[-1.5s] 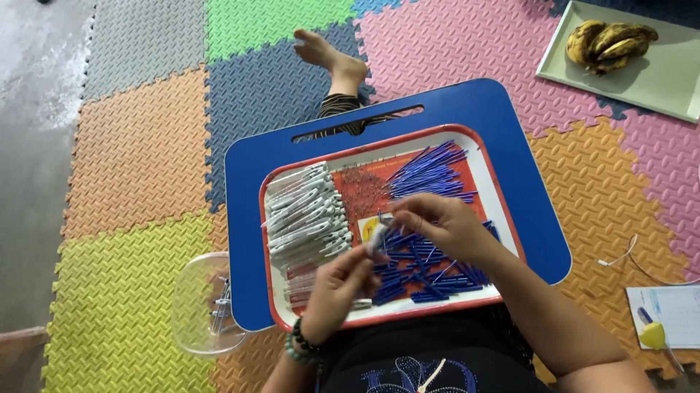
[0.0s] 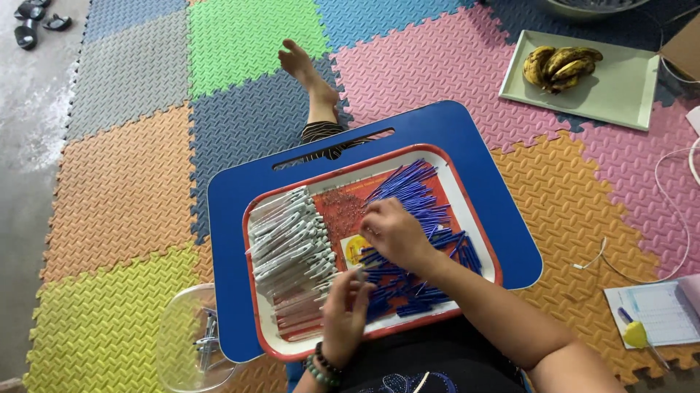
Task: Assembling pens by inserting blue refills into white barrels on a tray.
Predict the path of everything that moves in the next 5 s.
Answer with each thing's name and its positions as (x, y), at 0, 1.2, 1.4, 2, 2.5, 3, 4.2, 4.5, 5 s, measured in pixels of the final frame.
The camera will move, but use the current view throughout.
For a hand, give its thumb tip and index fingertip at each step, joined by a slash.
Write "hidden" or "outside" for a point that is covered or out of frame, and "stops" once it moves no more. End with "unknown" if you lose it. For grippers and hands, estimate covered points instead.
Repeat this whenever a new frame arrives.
white pen barrel: (359, 277) (379, 294) (381, 296) (383, 300) (376, 296) (373, 294) (373, 302) stops
thin blue refill: hidden hidden hidden hidden hidden (387, 232) (376, 270) (371, 281) hidden
left hand: (368, 288)/(364, 273) (381, 305)/(380, 281) (381, 306)/(381, 284) (384, 308)/(380, 286) (379, 305)/(368, 278) (377, 303)/(371, 279) (377, 307)/(376, 286) (378, 308)/(373, 284) (374, 308)/(366, 284)
right hand: (359, 234)/(364, 228) (386, 281)/(390, 274) (388, 289)/(389, 279) (386, 295)/(385, 285) (395, 259)/(386, 255) (401, 250)/(391, 247) (377, 283)/(376, 248) (375, 287)/(366, 259) (373, 303)/(360, 284)

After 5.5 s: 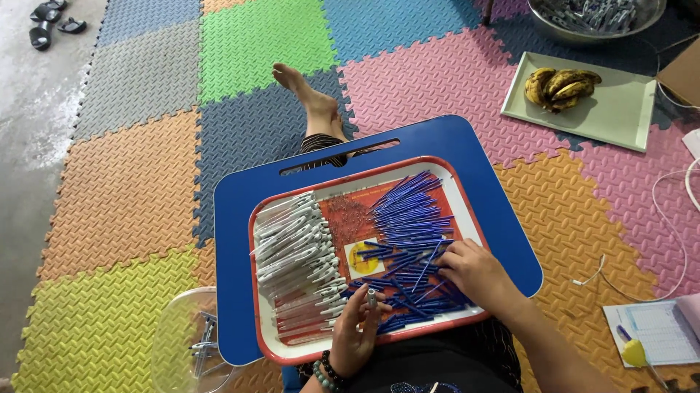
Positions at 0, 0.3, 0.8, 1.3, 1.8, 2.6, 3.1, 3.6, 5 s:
white pen barrel: (370, 301) (372, 302) (379, 311) (384, 311) (382, 299) (381, 273) (380, 270) (380, 270) (385, 274)
blue plastic pen tube: (442, 265) (419, 278) (383, 303) hidden hidden hidden hidden hidden hidden
left hand: (375, 312)/(367, 286) (377, 313)/(370, 289) (384, 319)/(376, 296) (388, 318)/(386, 296) (383, 315)/(381, 296) (379, 306)/(380, 283) stops
right hand: (440, 273)/(437, 262) (423, 270)/(412, 256) (387, 306)/(382, 301) (390, 307)/(387, 299) (384, 302)/(372, 265) (377, 241)/(378, 227) (380, 239)/(378, 237) (386, 248)/(381, 247) (389, 250)/(400, 265)

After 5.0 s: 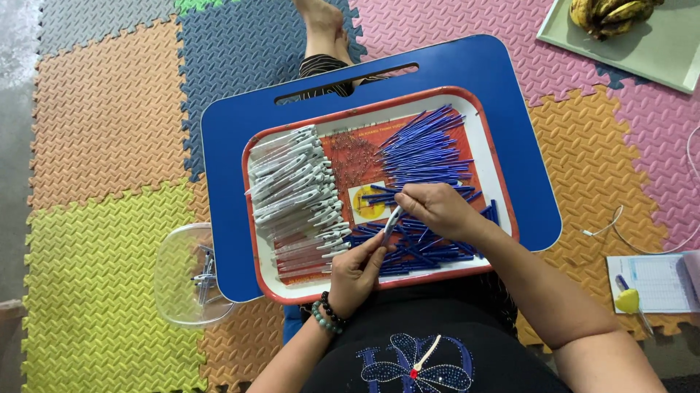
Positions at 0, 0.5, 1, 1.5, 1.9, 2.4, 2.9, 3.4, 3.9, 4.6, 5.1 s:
white pen barrel: (392, 222) (392, 222) (386, 215) (200, 207) hidden hidden hidden hidden hidden hidden hidden
left hand: (383, 249)/(385, 230) (384, 249)/(384, 229) (374, 243)/(380, 226) (232, 229)/(214, 212) (254, 251)/(249, 239) (309, 251)/(309, 235) (376, 256)/(362, 228) (375, 256)/(362, 229) (375, 257)/(361, 231) (374, 256)/(359, 231) (370, 253)/(360, 236)
right hand: (398, 196)/(409, 212) (395, 190)/(409, 216) (396, 183)/(403, 207) (383, 197)/(373, 181) (357, 212)/(357, 211) (369, 209)/(368, 204) (381, 207)/(380, 197) (379, 211)/(380, 201) (380, 209)/(380, 202) (387, 208)/(377, 196) (372, 246)/(371, 243)

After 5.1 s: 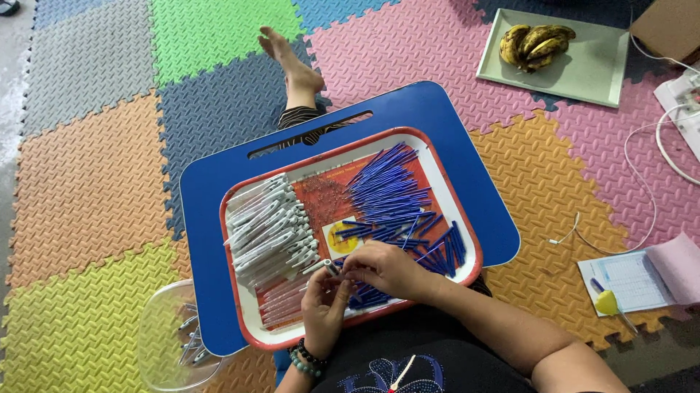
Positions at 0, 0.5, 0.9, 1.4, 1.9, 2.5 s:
white pen barrel: (330, 269) (327, 268) (327, 270) (322, 273) (341, 273) (351, 274)
left hand: (348, 284)/(338, 270) (345, 282)/(336, 271) (344, 282)/(335, 272) (341, 282)/(331, 273) (353, 288)/(345, 273) (358, 288)/(353, 273)
right hand: (347, 276)/(347, 274) (353, 283)/(344, 277) (352, 284)/(349, 278) (356, 254)/(353, 238) (355, 265)/(346, 254) (352, 267)/(347, 258)

